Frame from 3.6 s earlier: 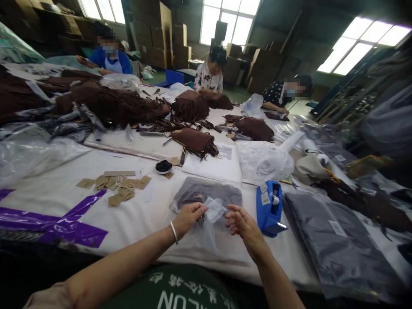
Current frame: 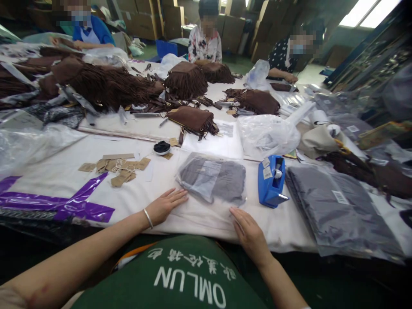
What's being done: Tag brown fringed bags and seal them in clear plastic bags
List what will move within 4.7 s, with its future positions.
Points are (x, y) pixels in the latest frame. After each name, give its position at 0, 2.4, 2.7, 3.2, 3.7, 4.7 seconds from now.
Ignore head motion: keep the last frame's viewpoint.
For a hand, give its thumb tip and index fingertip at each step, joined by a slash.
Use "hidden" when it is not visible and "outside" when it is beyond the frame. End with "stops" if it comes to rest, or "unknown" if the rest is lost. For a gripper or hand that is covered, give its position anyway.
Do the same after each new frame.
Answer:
brown bag wrapped in clear plastic: (212, 180) (210, 179) (210, 178) (212, 174) (210, 180) (213, 197)
right hand: (237, 226)/(230, 211) (248, 227)/(245, 210) (248, 221)/(241, 203) (246, 220)/(228, 205) (247, 229)/(237, 211) (242, 212)/(243, 216)

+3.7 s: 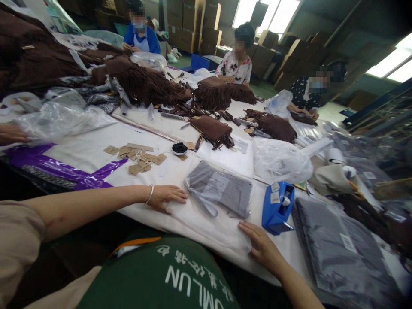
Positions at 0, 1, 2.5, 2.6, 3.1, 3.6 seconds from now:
brown bag wrapped in clear plastic: (219, 190) (218, 206) (216, 204) (215, 202) (214, 202) (212, 201)
left hand: (170, 214)/(186, 204) (205, 197)/(207, 192) (209, 199)/(208, 200) stops
right hand: (245, 248)/(239, 227) (244, 229)/(243, 233) (292, 231)/(304, 229) (290, 238)/(305, 237) (225, 211)/(222, 192) (231, 205)/(238, 189)

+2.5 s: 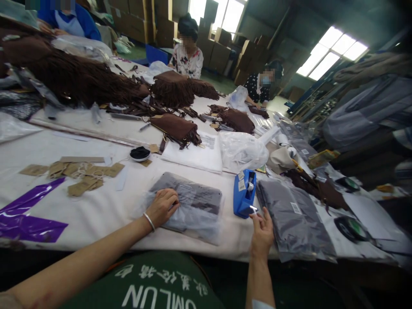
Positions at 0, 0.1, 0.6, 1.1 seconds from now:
right hand: (256, 212)/(265, 207) (255, 218)/(267, 214) (198, 211)/(192, 192) (203, 203)/(207, 186)

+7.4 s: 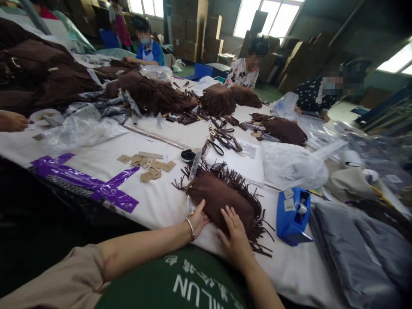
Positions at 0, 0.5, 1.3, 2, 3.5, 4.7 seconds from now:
brown fringed bag: (222, 200) (235, 209) stops
left hand: (206, 201)/(211, 201) (188, 225)/(190, 227) (167, 192)/(167, 194) (163, 191)/(163, 193) (197, 208)/(204, 203) (179, 206)/(180, 202)
right hand: (225, 228)/(225, 209) (229, 231)/(226, 214) (192, 212)/(189, 201) (207, 200)/(207, 200) (203, 221)/(201, 206) (205, 218)/(204, 200)

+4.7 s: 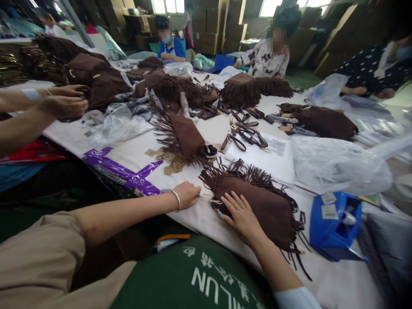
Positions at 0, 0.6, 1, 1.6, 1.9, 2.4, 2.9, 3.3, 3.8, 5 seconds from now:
brown fringed bag: (256, 208) (256, 208) (256, 208) (256, 208) (256, 208) (256, 214) (254, 217) (257, 214) (253, 213) (256, 216)
small white dish with black contents: (210, 151) (210, 151) (210, 151) (210, 165) (163, 170) stops
left hand: (200, 199)/(200, 196) (229, 217)/(224, 218) (220, 191)/(218, 192) (203, 165)/(207, 164) (159, 167)/(159, 165) (226, 189)/(228, 193) (213, 173)/(220, 171) (233, 205)/(243, 189) (243, 205)/(250, 191) (242, 226)/(269, 226)
right hand: (225, 214)/(225, 196) (231, 224)/(225, 198) (238, 226)/(225, 200) (243, 215)/(229, 197) (242, 213)/(231, 196) (244, 218)/(231, 196) (239, 222)/(225, 201) (248, 222)/(243, 206) (286, 209)/(287, 197) (308, 225)/(284, 218)

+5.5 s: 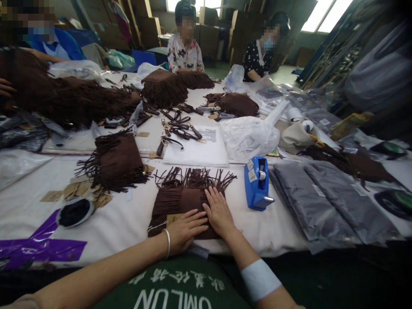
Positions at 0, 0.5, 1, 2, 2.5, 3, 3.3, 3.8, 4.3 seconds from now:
empty clear plastic bag: hidden hidden hidden hidden hidden hidden (199, 147) (198, 145) (195, 158)
left hand: (193, 236)/(210, 228) (154, 195)/(156, 199) (174, 176)/(177, 183) (182, 229)/(189, 223) (82, 209)/(83, 208) (148, 171)/(151, 171) (193, 155)/(191, 154) (190, 149)/(190, 151) (174, 161)/(176, 160)
right hand: (206, 204)/(206, 190) (245, 193)/(236, 194) (210, 176)/(203, 183) (199, 191)/(193, 184) (188, 219)/(181, 206) (187, 215)/(179, 203) (186, 213)/(180, 202) (194, 188)/(190, 178) (224, 164)/(217, 157)

